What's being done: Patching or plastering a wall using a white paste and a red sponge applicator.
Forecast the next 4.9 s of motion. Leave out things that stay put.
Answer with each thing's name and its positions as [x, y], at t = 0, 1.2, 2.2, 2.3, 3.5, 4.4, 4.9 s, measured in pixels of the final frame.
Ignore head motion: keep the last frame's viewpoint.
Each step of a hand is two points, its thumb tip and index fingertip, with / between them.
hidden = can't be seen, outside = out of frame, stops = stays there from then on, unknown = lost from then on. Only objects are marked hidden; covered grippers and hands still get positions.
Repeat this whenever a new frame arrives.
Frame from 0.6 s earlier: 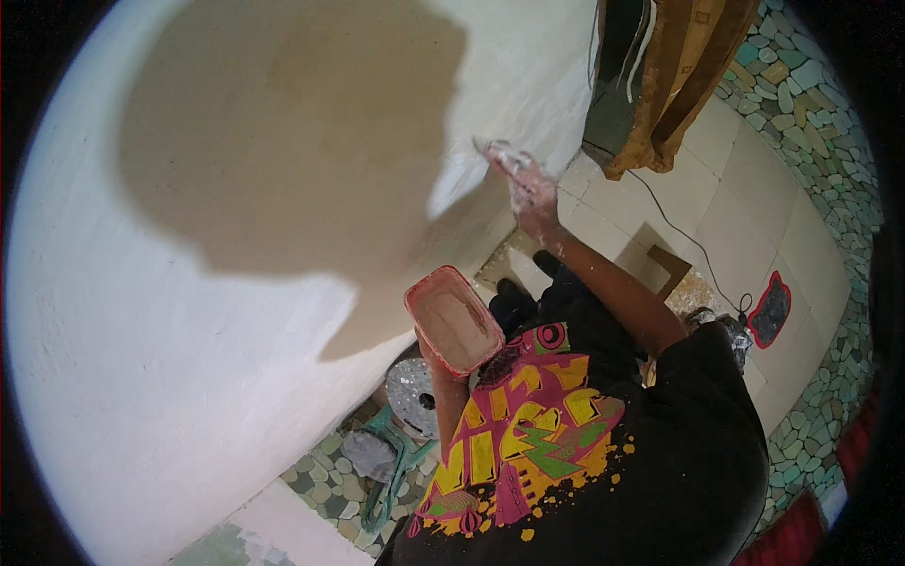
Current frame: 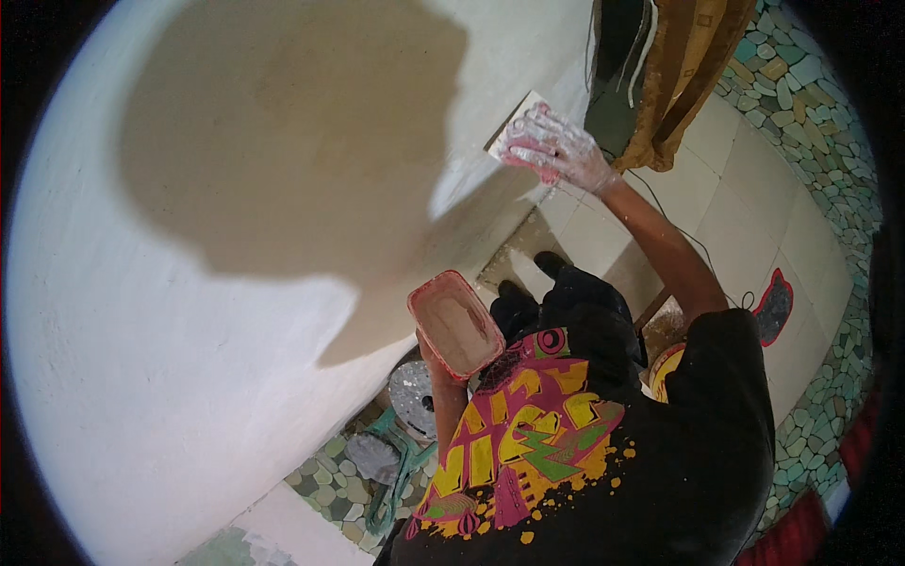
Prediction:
red rectangular paste tub: [457, 325] [409, 355] [486, 301] [486, 297] [363, 398] [347, 422] [339, 433]
flat red plaster applicator: [522, 133] [445, 189] [558, 104] [543, 112] [362, 308] [410, 296] [345, 323]
left hand: [416, 320]/[443, 296] [370, 349]/[399, 324] [448, 292]/[477, 269] [447, 289]/[475, 267] [329, 395]/[349, 374] [322, 420]/[336, 402] [317, 431]/[329, 414]
right hand: [542, 163]/[516, 151] [463, 207]/[435, 191] [569, 126]/[569, 101] [557, 141]/[557, 113] [378, 327]/[349, 320] [419, 317]/[414, 298] [359, 340]/[342, 320]

